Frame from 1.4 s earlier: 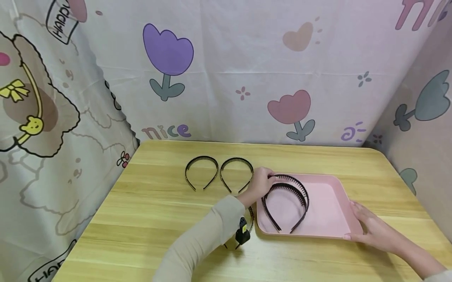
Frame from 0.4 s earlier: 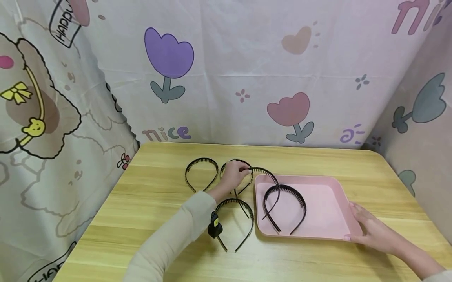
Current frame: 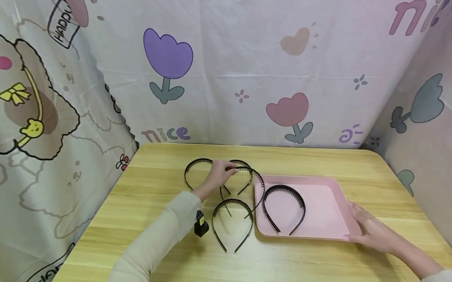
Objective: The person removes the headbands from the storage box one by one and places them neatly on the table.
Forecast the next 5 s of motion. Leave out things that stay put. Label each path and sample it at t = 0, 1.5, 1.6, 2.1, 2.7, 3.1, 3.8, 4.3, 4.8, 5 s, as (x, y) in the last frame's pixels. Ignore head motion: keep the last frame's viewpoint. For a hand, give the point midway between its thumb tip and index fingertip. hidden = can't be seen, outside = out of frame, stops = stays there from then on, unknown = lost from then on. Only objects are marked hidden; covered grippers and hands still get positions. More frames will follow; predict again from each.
black toothed headband: (242, 190) (183, 186) (180, 185) (168, 182) (165, 182) (165, 180) stops
left hand: (234, 170) (175, 168) (171, 168) (158, 166) (156, 166) (155, 164) (157, 165) (158, 162) stops

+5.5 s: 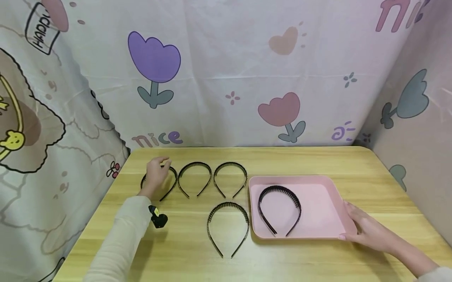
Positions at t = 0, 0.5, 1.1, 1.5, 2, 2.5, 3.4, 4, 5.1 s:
left hand: (163, 160) (173, 161) (196, 169) (207, 172) (228, 180) (246, 182) (273, 185) (264, 193) (264, 191)

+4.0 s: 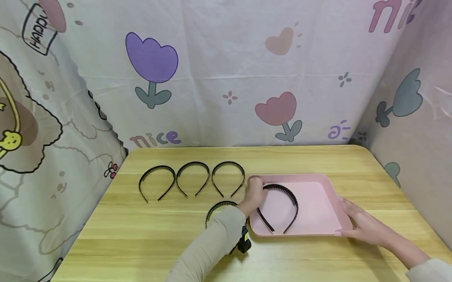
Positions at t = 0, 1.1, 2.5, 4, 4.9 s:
black toothed headband: (277, 207) (275, 205) (242, 197) (193, 215) (181, 228)
left hand: (261, 191) (261, 190) (229, 180) (179, 198) (169, 210)

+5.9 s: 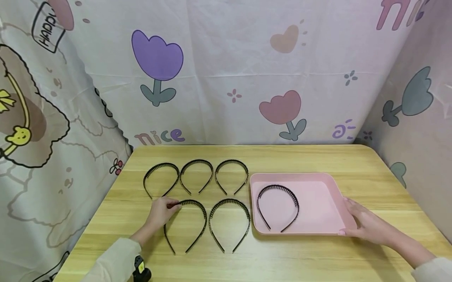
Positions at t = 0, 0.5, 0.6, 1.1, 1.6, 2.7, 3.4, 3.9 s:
left hand: (174, 207) (176, 194) (177, 193) (193, 188) (211, 184) (251, 181) (275, 182) (279, 183)

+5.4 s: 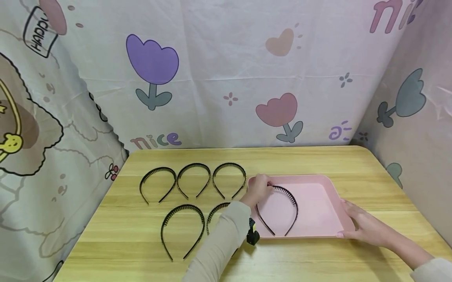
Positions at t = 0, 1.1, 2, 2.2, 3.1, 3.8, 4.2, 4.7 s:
black toothed headband: (277, 209) (270, 204) (250, 207) (244, 208) (216, 216) (192, 222) (175, 223) (154, 230)
left hand: (270, 190) (262, 184) (243, 186) (238, 187) (211, 195) (185, 201) (168, 202) (147, 208)

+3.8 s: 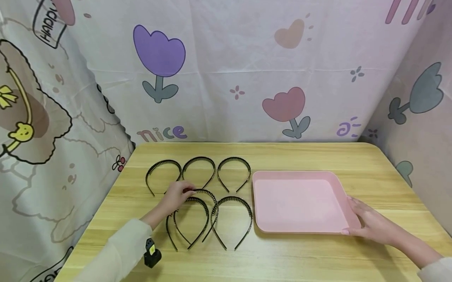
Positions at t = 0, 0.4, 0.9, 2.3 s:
black toothed headband: (196, 214) (180, 215) (159, 220) (142, 222)
left hand: (190, 194) (173, 194) (153, 199) (136, 203)

